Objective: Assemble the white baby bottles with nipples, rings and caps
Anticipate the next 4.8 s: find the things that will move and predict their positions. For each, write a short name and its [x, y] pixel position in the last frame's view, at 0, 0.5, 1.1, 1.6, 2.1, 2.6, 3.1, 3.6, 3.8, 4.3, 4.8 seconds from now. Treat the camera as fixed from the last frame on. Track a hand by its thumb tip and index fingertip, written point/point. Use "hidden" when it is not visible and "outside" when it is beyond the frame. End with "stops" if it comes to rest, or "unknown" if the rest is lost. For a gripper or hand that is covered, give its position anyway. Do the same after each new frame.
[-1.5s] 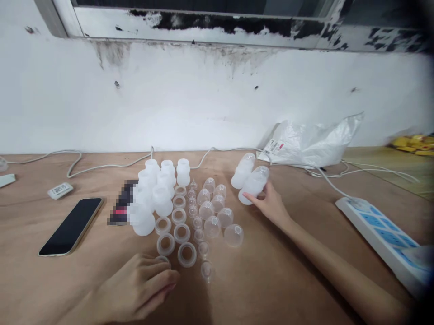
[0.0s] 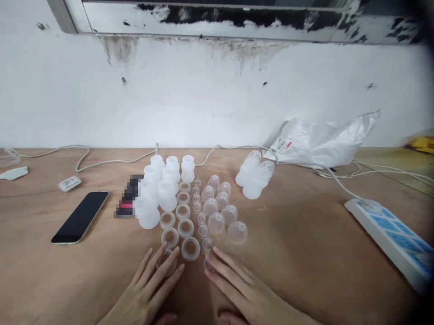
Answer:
translucent screw ring: [167, 264] [167, 264] [167, 264] [167, 265] [172, 265] [188, 204] [191, 205] [195, 206] [194, 205] [195, 207] [194, 209]
clear silicone nipple: [209, 266] [209, 266] [209, 266] [220, 274] [221, 266] [198, 202] [196, 208] stops
left hand: [173, 307]/[186, 270] [175, 306]/[191, 268] [173, 306]/[190, 272] [164, 279]/[173, 260] [165, 278]/[169, 275] [186, 201]/[192, 203] [190, 202]/[191, 206] [200, 210]/[193, 207] [197, 206]/[193, 205] [200, 209]/[194, 205] [197, 209]/[191, 208]
right hand: [225, 322]/[203, 278] [226, 310]/[204, 276] [226, 310]/[204, 274] [229, 295]/[213, 286] [233, 278]/[217, 282] [204, 207]/[191, 198] [201, 209]/[201, 211] [200, 209]/[202, 202] [201, 204]/[199, 198] [203, 205]/[200, 205] [200, 207]/[198, 206]

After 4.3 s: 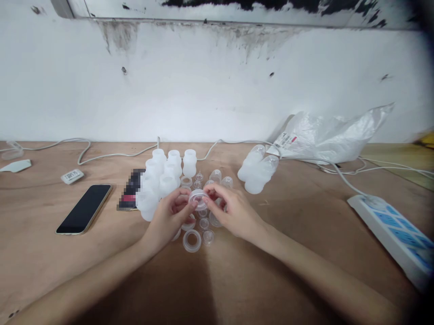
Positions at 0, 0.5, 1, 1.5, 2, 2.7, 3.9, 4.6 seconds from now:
translucent screw ring: [198, 200] [197, 201] [195, 202] [195, 206] [198, 207] [196, 207] [191, 203] [197, 209]
clear silicone nipple: [199, 200] [198, 201] [196, 202] [203, 205] [206, 207] [204, 209] [193, 204] [197, 208]
left hand: [202, 202]/[197, 199] [200, 202]/[193, 201] [199, 202]/[196, 200] [200, 210]/[204, 202] [204, 213]/[207, 193] [202, 215]/[208, 197] [195, 200]/[192, 198] [199, 204]/[194, 209]
right hand: [205, 198]/[202, 199] [202, 201]/[201, 200] [206, 197]/[200, 197] [205, 209]/[200, 204] [208, 209]/[211, 217] [212, 209]/[213, 219] [199, 210]/[200, 192] [201, 203]/[204, 207]

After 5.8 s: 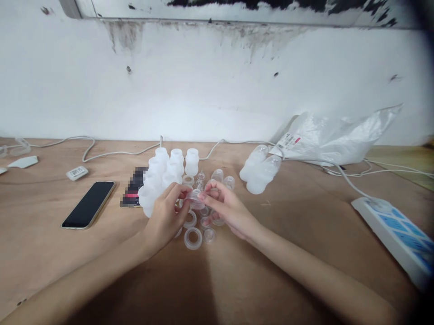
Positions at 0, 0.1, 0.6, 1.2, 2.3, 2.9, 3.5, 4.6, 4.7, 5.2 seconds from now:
translucent screw ring: [194, 200] [194, 199] [193, 196] [192, 200] [207, 190] [204, 196] [203, 197] [204, 200] [204, 200] [207, 201]
clear silicone nipple: [197, 196] [198, 196] [199, 195] [200, 196] [216, 191] [213, 194] [213, 196] [215, 200] stops
white baby bottle body: [147, 200] [147, 200] [150, 202] [148, 202] [183, 198] [182, 201] [182, 201] [183, 203] [183, 203] [187, 204]
left hand: [188, 199]/[192, 194] [190, 201]/[194, 191] [153, 204]/[133, 184] [151, 207]/[140, 197] [182, 206]/[185, 189] [186, 209]/[191, 193] [185, 208]/[190, 193] [186, 210]/[193, 192] [185, 209]/[193, 191] [187, 209]/[196, 190]
right hand: [198, 197]/[208, 193] [199, 197]/[203, 190] [196, 202]/[199, 190] [193, 206]/[197, 191] [210, 200]/[203, 180] [209, 205]/[198, 189] [205, 205]/[199, 188] [209, 211]/[202, 191] [208, 211]/[201, 191] [209, 194]/[214, 212]

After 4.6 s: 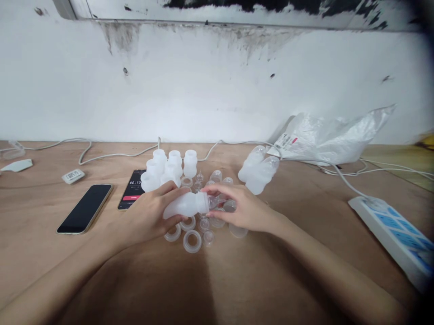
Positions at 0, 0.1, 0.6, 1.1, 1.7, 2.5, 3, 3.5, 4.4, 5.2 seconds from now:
translucent screw ring: [203, 202] [203, 202] [206, 204] [205, 202] [205, 203] [205, 201] [209, 199] [208, 199] [203, 191] [201, 187]
clear silicone nipple: [214, 202] [213, 202] [215, 203] [216, 201] [214, 202] [215, 201] [218, 199] [219, 200] [213, 189] [212, 184]
white baby bottle body: [182, 206] [182, 206] [185, 207] [184, 205] [186, 206] [186, 205] [191, 202] [190, 202] [185, 197] [182, 195]
clear dome cap: [238, 229] [238, 229] [238, 229] [238, 229] [238, 229] [238, 229] [238, 229] [238, 229] [244, 229] [235, 182]
left hand: [184, 213]/[191, 194] [183, 212]/[191, 193] [186, 212]/[194, 192] [183, 211]/[191, 191] [185, 210]/[192, 191] [185, 211]/[193, 192] [187, 209]/[196, 191] [189, 210]/[197, 192] [187, 205]/[188, 184] [186, 203]/[186, 181]
right hand: [208, 214]/[200, 194] [207, 214]/[200, 193] [207, 196]/[213, 214] [209, 213]/[200, 191] [205, 198]/[207, 208] [203, 211]/[203, 198] [206, 197]/[208, 201] [203, 212]/[206, 200] [254, 227]/[254, 232] [243, 191]/[230, 173]

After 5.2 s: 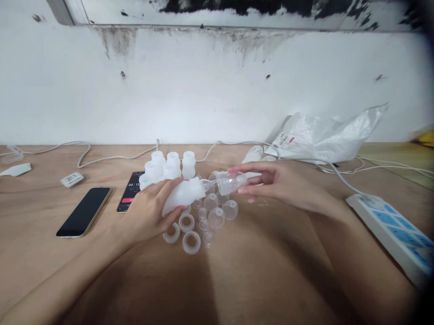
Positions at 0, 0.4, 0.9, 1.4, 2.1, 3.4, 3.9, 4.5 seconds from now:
translucent screw ring: [199, 188] [202, 195] [202, 193] [202, 196] [209, 192] [276, 184] stops
clear silicone nipple: [209, 185] [212, 192] [211, 190] [212, 192] [217, 185] [282, 178] stops
white baby bottle body: [180, 196] [180, 202] [183, 202] [183, 206] [191, 211] [265, 194] stops
clear dome cap: [231, 182] [216, 191] [212, 190] [211, 192] [218, 186] [280, 179] stops
left hand: [183, 205]/[183, 182] [187, 211]/[190, 185] [188, 213]/[181, 195] [187, 216]/[183, 197] [194, 224]/[191, 198] [170, 241]/[178, 222] [168, 288]/[186, 250] [169, 285]/[189, 264]
right hand: [239, 191]/[227, 174] [223, 198]/[209, 179] [217, 196]/[205, 180] [216, 200]/[204, 189] [200, 222]/[199, 185] [263, 197]/[271, 187] [227, 306]/[206, 258] [224, 294]/[201, 269]

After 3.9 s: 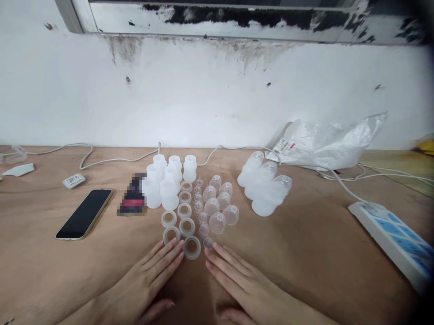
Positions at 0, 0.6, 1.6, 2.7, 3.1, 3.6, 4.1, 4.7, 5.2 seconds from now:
translucent screw ring: [192, 247] [192, 247] [192, 247] [194, 252] [185, 217] [191, 216] [195, 215] [200, 219] [196, 218]
clear silicone nipple: [208, 244] [208, 244] [208, 244] [212, 252] [205, 232] [204, 217] [202, 218] [201, 219] [197, 218]
left hand: [167, 295]/[186, 255] [168, 291]/[189, 270] [177, 271]/[194, 267] [186, 258]/[194, 258] [179, 219]/[185, 223] [184, 213]/[195, 210] [194, 208]/[201, 212] [201, 216]/[206, 212] [200, 215]/[201, 214]
right hand: [228, 316]/[207, 265] [224, 303]/[202, 275] [216, 282]/[199, 274] [224, 258]/[215, 255] [203, 235]/[201, 232] [203, 225]/[193, 205] [202, 223]/[197, 212] [206, 217]/[202, 215] [202, 215]/[198, 212]

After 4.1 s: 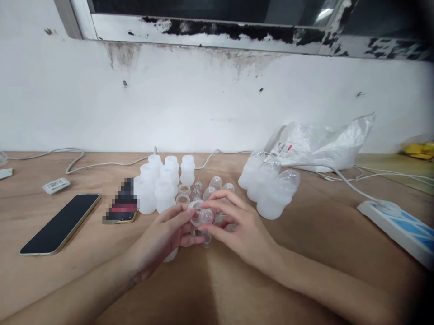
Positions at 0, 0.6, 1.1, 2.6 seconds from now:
clear silicone nipple: [205, 217] [203, 218] [198, 218] [196, 210]
left hand: [195, 207]/[203, 211] [203, 215]/[208, 212] [202, 214]/[203, 214] [198, 208]/[199, 207]
right hand: [204, 224]/[198, 211] [209, 216]/[204, 214] [204, 215]/[199, 212] [205, 214]/[197, 207]

